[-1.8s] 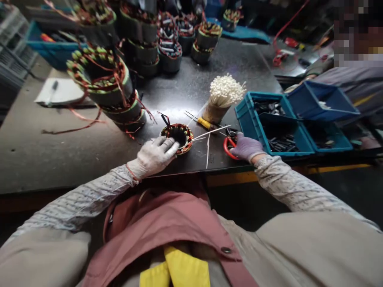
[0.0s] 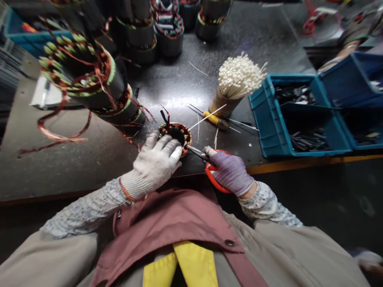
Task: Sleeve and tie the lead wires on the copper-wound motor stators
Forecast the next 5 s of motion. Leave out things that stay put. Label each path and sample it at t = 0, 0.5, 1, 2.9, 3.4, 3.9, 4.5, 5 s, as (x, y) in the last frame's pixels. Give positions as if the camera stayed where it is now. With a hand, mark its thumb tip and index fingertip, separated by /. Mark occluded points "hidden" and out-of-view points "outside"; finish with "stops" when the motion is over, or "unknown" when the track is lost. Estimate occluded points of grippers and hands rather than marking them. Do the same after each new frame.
copper-wound motor stator: (175, 140) (172, 139) (174, 139) (77, 127) stops
copper-wound motor stator: (83, 70) (83, 70) (83, 70) (174, 145) (175, 142) (177, 140) stops
red-handled scissors: (211, 166) (209, 152) (210, 153) (214, 141) stops
white cable tie: hidden hidden hidden hidden (193, 132) (197, 163) (191, 174) (184, 161)
left hand: (180, 160)/(182, 147) (183, 153)/(192, 139) (184, 151)/(193, 138) (181, 160)/(182, 148) (164, 158)/(176, 138) (178, 155)/(179, 150) (174, 157)/(180, 136) (178, 150)/(177, 136)
right hand: (208, 164)/(202, 150) (205, 149)/(201, 135) (200, 152)/(197, 139) unknown

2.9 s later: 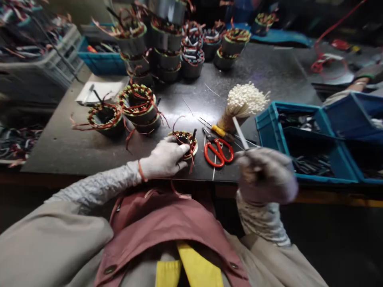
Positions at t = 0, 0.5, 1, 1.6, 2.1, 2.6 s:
white cable tie: hidden (201, 137) (201, 164) (194, 174) (189, 161) (189, 158)
left hand: (187, 161)/(189, 151) (172, 158)/(185, 142) (184, 157)/(186, 153) (180, 159)/(189, 141) (185, 152)/(186, 140) (188, 153)/(191, 154)

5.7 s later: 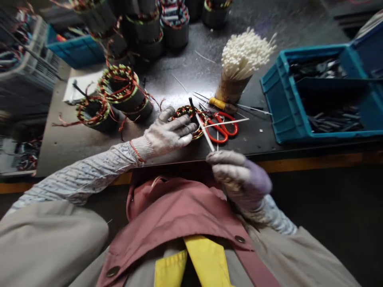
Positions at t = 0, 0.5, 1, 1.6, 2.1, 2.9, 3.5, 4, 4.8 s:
white cable tie: (205, 133) (197, 147) (196, 141) (197, 144) (198, 134) (227, 115) stops
white cable tie: hidden hidden hidden hidden hidden hidden (224, 99) (197, 154) (192, 140)
left hand: (184, 138)/(191, 139) (190, 135)/(195, 124) (193, 134)/(196, 135) (192, 135)/(197, 136) (191, 135)/(198, 136) (172, 133)/(190, 134) (184, 138)/(192, 129) (189, 139)/(193, 130) (188, 134)/(191, 125)
right hand: (216, 172)/(214, 171) (205, 172)/(200, 170) (195, 149)/(195, 150) (192, 138)/(193, 140) (204, 128)/(196, 142) (235, 61)/(237, 60) (288, 112)/(271, 117) (210, 185)/(204, 183) (198, 148)/(196, 149)

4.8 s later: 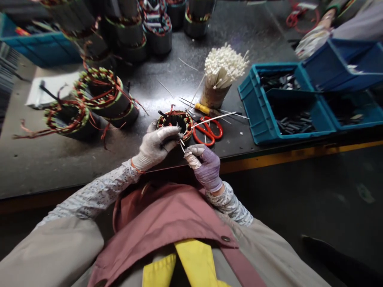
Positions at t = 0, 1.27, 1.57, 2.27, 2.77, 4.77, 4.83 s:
copper-wound motor stator: (175, 127) hidden (174, 132) (174, 138) (173, 138) outside (36, 100)
red-handled scissors: (206, 130) (206, 130) (206, 130) (219, 142) (207, 173) (212, 148) (212, 146)
white cable tie: (183, 147) hidden (195, 159) (195, 159) (195, 159) hidden hidden

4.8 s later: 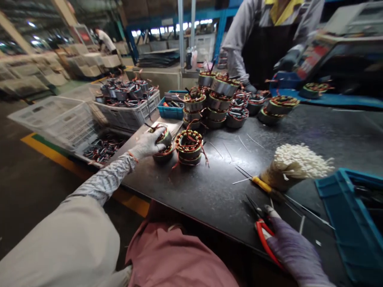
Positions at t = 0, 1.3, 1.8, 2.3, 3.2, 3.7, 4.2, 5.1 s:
copper-wound motor stator: (189, 143) hidden hidden (222, 194) (221, 191) (220, 189) (224, 189) (224, 187)
red-handled scissors: (263, 230) (266, 216) stops
white cable tie: hidden hidden hidden hidden hidden (254, 220) (231, 228) (227, 209)
right hand: (264, 226)/(261, 209) (239, 196)/(231, 187) (241, 169)/(229, 176) (324, 229)/(299, 217) unknown

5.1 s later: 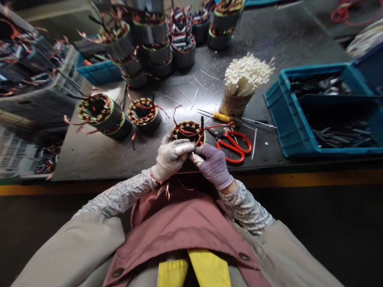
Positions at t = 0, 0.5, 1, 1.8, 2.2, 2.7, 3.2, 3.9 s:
copper-wound motor stator: (189, 137) (196, 138) (189, 143) (193, 137) (191, 138) (192, 138) (194, 137) (196, 134)
white cable tie: (193, 155) (202, 149) (214, 138) stops
white cable tie: hidden hidden hidden hidden hidden hidden (219, 153) (201, 141)
left hand: (190, 152)/(196, 151) (195, 158)/(199, 141) (177, 161)/(180, 139) (170, 137)/(183, 141) (178, 142)/(189, 146) (184, 147)/(190, 150) unknown

